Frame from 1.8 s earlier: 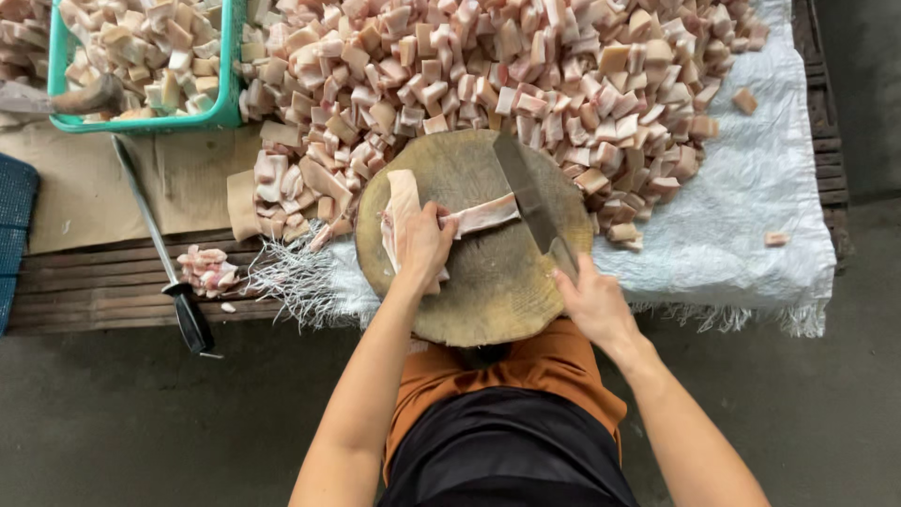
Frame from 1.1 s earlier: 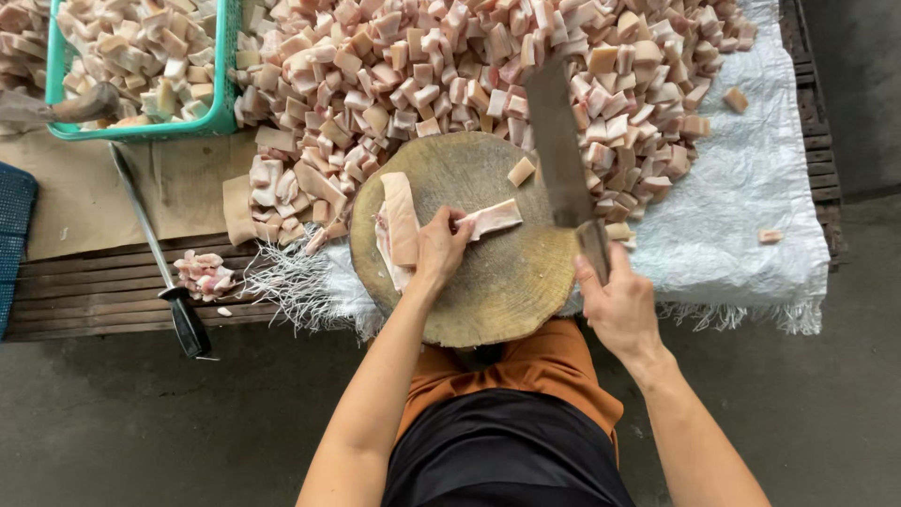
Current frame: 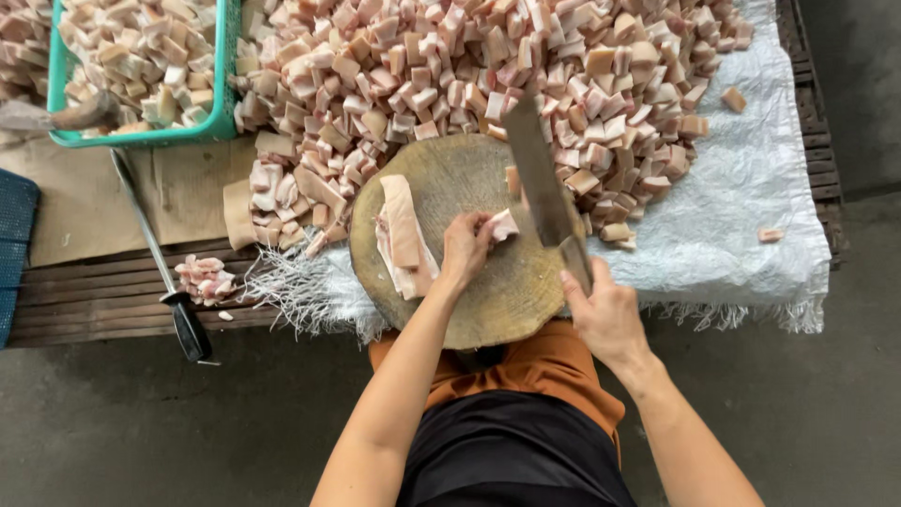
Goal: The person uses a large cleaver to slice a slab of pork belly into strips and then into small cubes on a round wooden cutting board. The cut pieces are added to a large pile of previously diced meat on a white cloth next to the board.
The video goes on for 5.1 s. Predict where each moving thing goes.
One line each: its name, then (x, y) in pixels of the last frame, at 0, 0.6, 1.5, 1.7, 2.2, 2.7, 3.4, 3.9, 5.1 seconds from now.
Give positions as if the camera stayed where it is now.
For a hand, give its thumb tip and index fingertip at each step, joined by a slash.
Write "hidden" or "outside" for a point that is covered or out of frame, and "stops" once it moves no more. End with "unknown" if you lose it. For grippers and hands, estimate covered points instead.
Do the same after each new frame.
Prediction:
large cleaver: (541, 183) (503, 211) (521, 235) (555, 213) (573, 207) (555, 204) (548, 149) (552, 174) (548, 164)
pork belly strip: (403, 221) (403, 221) (408, 216) (410, 210) (515, 239) (489, 220) (489, 224) (487, 229) (507, 228)
left hand: (493, 222)/(493, 221) (496, 227)/(488, 220) (421, 239)/(389, 229) (425, 238)/(401, 226) (502, 253)/(476, 226) (458, 226)/(446, 220) (464, 231)/(458, 225) (469, 231)/(464, 222) (496, 230)/(485, 218)
right hand: (564, 275)/(575, 265) (534, 282)/(555, 279) (563, 301)/(577, 291) (582, 286)/(600, 281) (587, 284)/(601, 286) (577, 286)/(591, 266) (570, 267)/(585, 248) (568, 269)/(582, 257) (558, 275)/(569, 269)

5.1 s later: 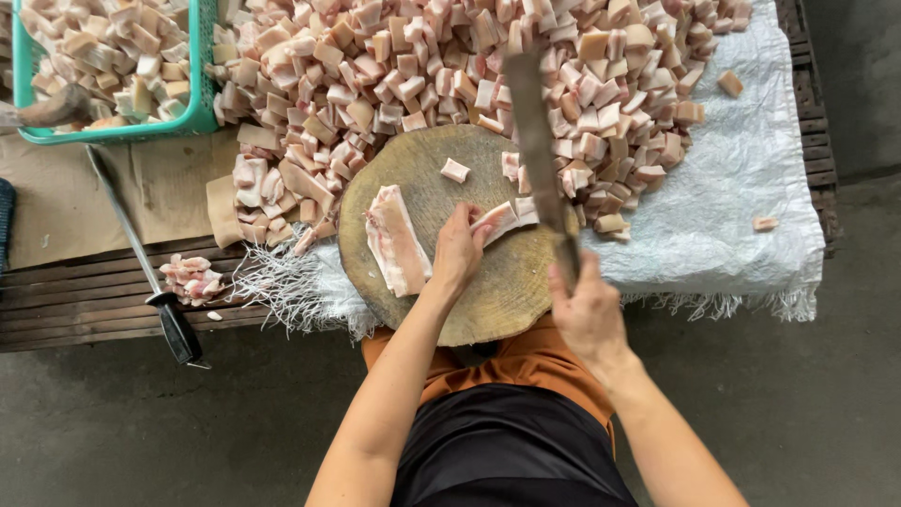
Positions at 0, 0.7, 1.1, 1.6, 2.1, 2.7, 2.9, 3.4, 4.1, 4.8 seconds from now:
large cleaver: (539, 155) (534, 153) (553, 142) (508, 190) (490, 228) (537, 195) (541, 196) (537, 198) (544, 192) (536, 199)
pork belly strip: (397, 239) (397, 239) (397, 239) (397, 239) (409, 238) (487, 222) (489, 220) (460, 217) (467, 227) (492, 193)
left hand: (488, 224)/(476, 212) (495, 215)/(488, 207) (493, 211)/(490, 203) (488, 216)/(483, 205) (396, 196)/(380, 177) (479, 193)/(458, 176) (472, 234)/(446, 229) (430, 227)/(424, 208) (463, 249)/(477, 234) (491, 223)/(486, 228)
right hand: (551, 271)/(563, 263) (553, 273)/(562, 269) (575, 270)/(588, 260) (537, 265)/(546, 254) (532, 296)/(544, 283) (568, 275)/(584, 257) (571, 279)/(588, 272) (565, 275)/(582, 263) (569, 272)/(585, 263) (558, 285)/(567, 282)

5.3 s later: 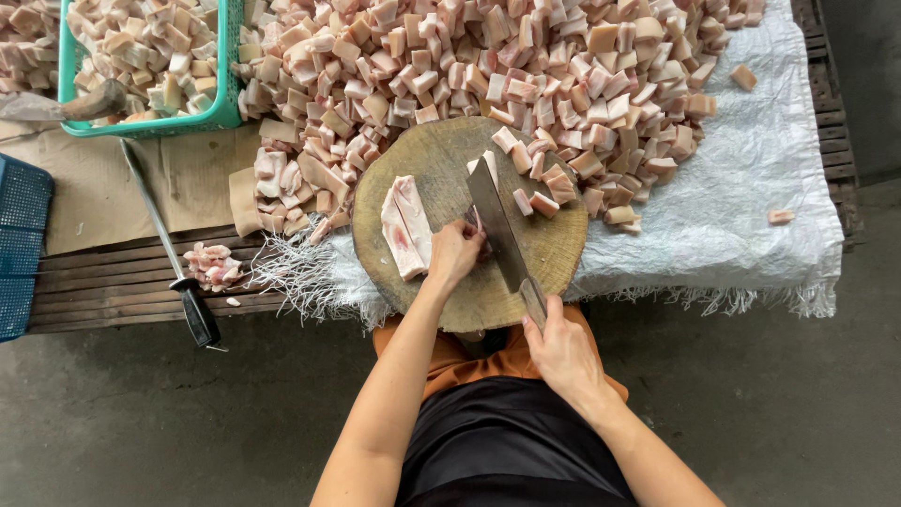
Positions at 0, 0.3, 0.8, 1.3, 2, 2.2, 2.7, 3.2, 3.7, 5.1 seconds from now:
large cleaver: (500, 235) (488, 228) (474, 157) (514, 193) (540, 191) (532, 193) (517, 188) (506, 202) (498, 219) (500, 202)
pork belly strip: (484, 190) (487, 192) (490, 224) (500, 198) (500, 198) (506, 203) (470, 223) (471, 230) (469, 232) (474, 226)
left hand: (481, 232)/(477, 237) (480, 236)/(472, 236) (468, 245)/(467, 245) (212, 280)/(210, 280) (438, 172)/(430, 159) (505, 176)/(488, 155) (445, 231)/(434, 226) (443, 235)/(436, 228) (445, 233)/(436, 227) (457, 226)/(451, 220)
right hand: (528, 317)/(544, 298) (510, 304)/(528, 285) (499, 231)/(524, 198) (539, 275)/(558, 253) (545, 273)/(566, 260) (546, 276)/(565, 256) (542, 266)/(557, 247) (536, 274)/(552, 256) (527, 284)/(545, 260) (532, 282)/(550, 273)

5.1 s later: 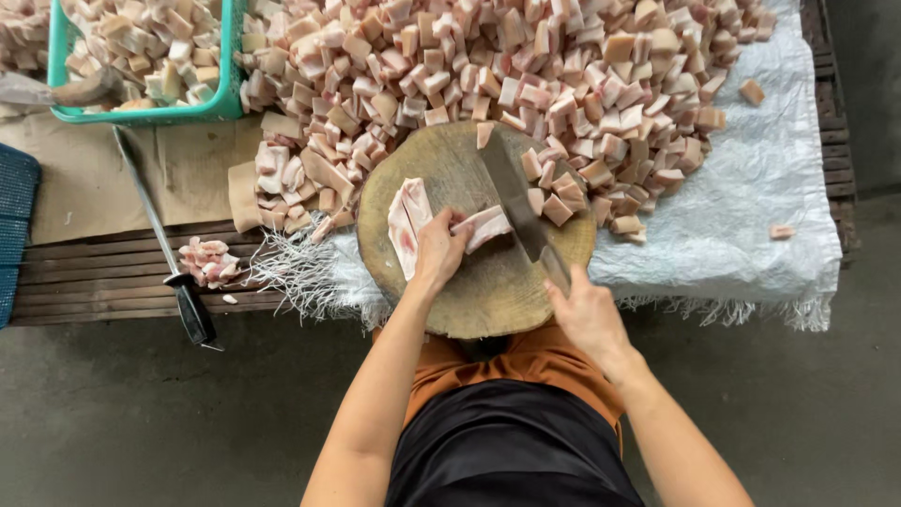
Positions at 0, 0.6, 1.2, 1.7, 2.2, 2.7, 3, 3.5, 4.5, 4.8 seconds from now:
large cleaver: (515, 204) (519, 204) (507, 210) (480, 215) (515, 191) (530, 207) (534, 203) (532, 204) (512, 112) (493, 192)
pork belly strip: (418, 210) (418, 210) (418, 210) (418, 210) (418, 210) (448, 240) (486, 240) (489, 245) (456, 238) (448, 237)
left hand: (468, 227)/(462, 221) (476, 222)/(470, 219) (478, 218)/(471, 211) (476, 223)/(472, 215) (435, 204)/(428, 178) (473, 210)/(467, 208) (469, 221)/(471, 207) (476, 265)/(456, 243) (441, 227)/(428, 230) (423, 246)/(419, 241)
right hand: (546, 286)/(563, 278) (549, 288)/(567, 277) (541, 287)/(557, 274) (509, 292)/(531, 283) (548, 284)/(557, 271) (564, 280)/(580, 273) (563, 280)/(582, 273) (563, 283)/(579, 277) (537, 250)/(552, 242) (530, 271)/(549, 263)

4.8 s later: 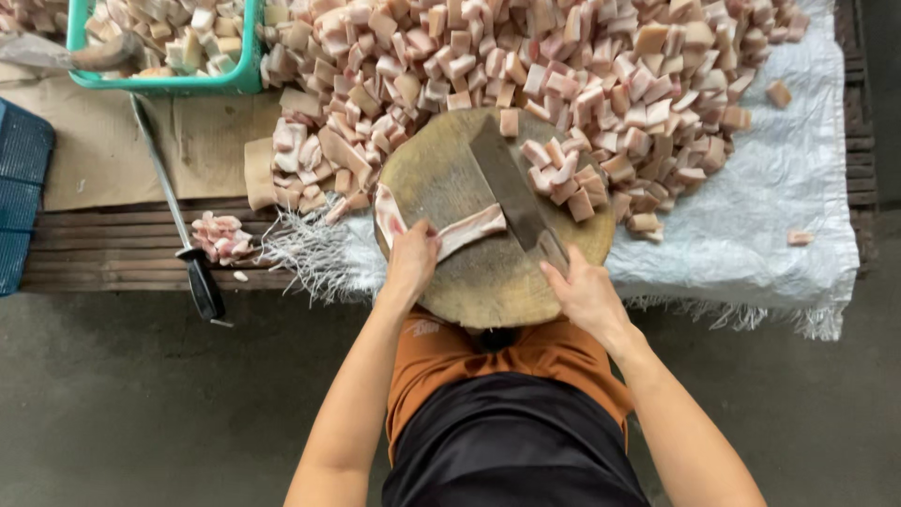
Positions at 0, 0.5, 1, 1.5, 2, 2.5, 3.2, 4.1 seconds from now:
large cleaver: (511, 192) (521, 204) (527, 168) (562, 127) (543, 162) (510, 206) (662, 201) (587, 229)
pork belly strip: (469, 231) (501, 222) (504, 220) (513, 218) (512, 219) (506, 225) hidden hidden
left hand: (437, 241)/(433, 236) (466, 230)/(460, 226) (474, 230)/(471, 224) (484, 227)/(480, 221) (483, 226)/(484, 216) (481, 225)/(475, 218) (588, 205)/(577, 129) (473, 120)/(482, 97)
right hand: (544, 271)/(563, 266) (545, 278)/(565, 268) (542, 269)/(559, 267) (565, 266)/(578, 261) (563, 265)/(579, 258) (544, 280)/(556, 277) (639, 283)/(639, 296) (627, 292)/(639, 284)

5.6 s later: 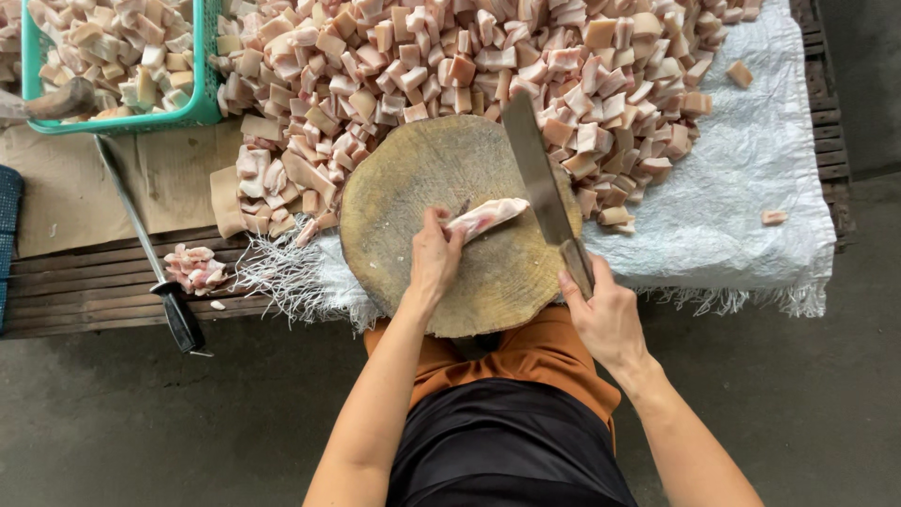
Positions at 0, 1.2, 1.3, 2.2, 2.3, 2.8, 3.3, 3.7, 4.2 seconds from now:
large cleaver: (541, 180) (522, 175) (537, 126) (487, 218) (482, 212) (574, 197) (595, 200) stops
left hand: (461, 226)/(447, 216) (463, 225)/(459, 221) (466, 224)/(462, 220) (473, 227)/(467, 218) (477, 228)/(469, 221) (477, 215)/(478, 202) (546, 137)/(546, 112) (469, 122)/(465, 106) (330, 181)/(304, 171)
right hand: (563, 272)/(578, 255) (550, 267)/(562, 262) (555, 257)/(571, 250) (516, 291)/(538, 284) (510, 294)/(534, 283) (581, 267)/(581, 270) (592, 285)/(601, 289) stops

